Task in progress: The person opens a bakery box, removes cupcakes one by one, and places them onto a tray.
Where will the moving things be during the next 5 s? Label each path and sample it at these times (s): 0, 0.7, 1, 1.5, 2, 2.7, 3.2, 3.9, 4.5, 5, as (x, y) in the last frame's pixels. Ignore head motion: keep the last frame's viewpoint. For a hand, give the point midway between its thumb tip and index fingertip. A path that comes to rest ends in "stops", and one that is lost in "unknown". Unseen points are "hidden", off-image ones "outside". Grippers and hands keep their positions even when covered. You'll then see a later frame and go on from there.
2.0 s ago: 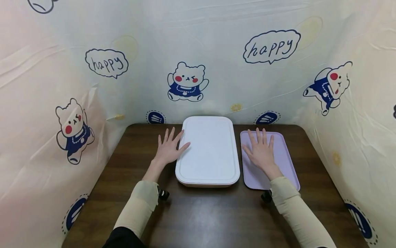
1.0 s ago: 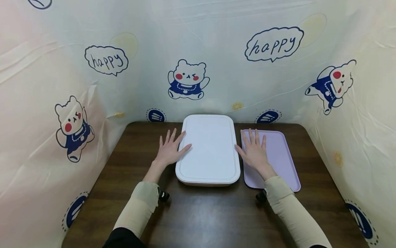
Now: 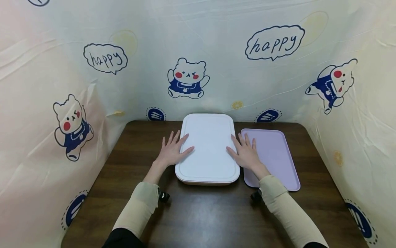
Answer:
white box lid: (208, 148) (207, 148) (207, 147) (206, 146) (199, 146) (183, 147) (170, 150) (155, 150) (144, 152) (155, 161)
right hand: (224, 141) (221, 142) (221, 142) (220, 141) (212, 142) (197, 142) (184, 145) (169, 146) (159, 150) (162, 156)

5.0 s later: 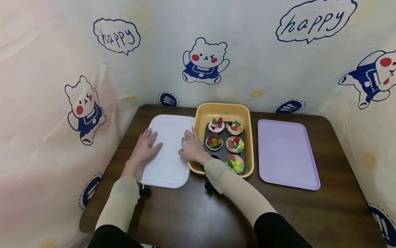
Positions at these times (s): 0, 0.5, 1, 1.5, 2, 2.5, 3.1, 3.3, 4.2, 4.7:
right hand: (175, 145) (175, 142) (175, 141) (175, 141) (179, 130) (192, 124) (206, 120) (211, 121) (224, 126) (227, 131)

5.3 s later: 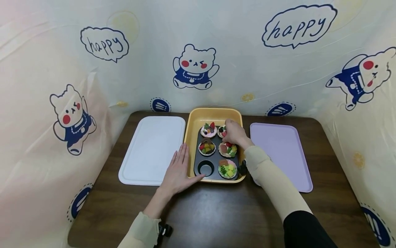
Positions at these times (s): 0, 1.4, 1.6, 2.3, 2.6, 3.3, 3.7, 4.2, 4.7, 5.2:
cream cupcake with strawberry, leaf and dark berry: (223, 131) (226, 123) (226, 123) (236, 122) (244, 123) (256, 128) (266, 130) (278, 132) (283, 131) (286, 131)
right hand: (219, 132) (221, 122) (222, 123) (230, 123) (238, 123) (252, 128) (261, 131) (274, 133) (278, 132) (281, 131)

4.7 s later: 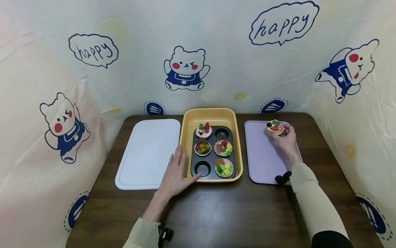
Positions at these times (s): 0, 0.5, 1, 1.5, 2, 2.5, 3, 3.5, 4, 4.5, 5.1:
right hand: (271, 129) (274, 127) (276, 127) (278, 127) (287, 124) (274, 126) (254, 131) (235, 137) (220, 142) (215, 145) (215, 149)

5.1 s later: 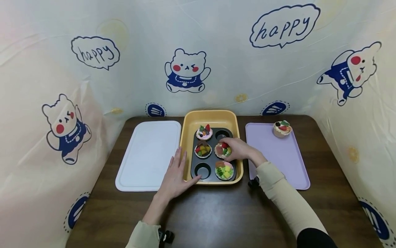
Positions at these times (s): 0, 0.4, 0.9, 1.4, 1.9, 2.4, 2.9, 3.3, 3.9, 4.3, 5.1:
cupcake with red, yellow and brown toppings: (223, 150) (224, 150) (225, 145) (226, 141) (226, 140) (229, 139) (234, 137) (239, 137) (256, 133) (259, 132) (259, 131)
right hand: (215, 151) (216, 151) (216, 147) (217, 142) (217, 141) (220, 139) (226, 137) (231, 136) (248, 132) (251, 131) (252, 129)

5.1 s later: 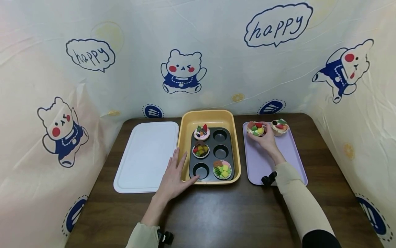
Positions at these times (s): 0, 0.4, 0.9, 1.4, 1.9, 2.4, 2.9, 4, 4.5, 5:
right hand: (249, 128) (249, 128) (249, 128) (248, 128) (251, 125) (240, 133) (216, 155) (210, 168) stops

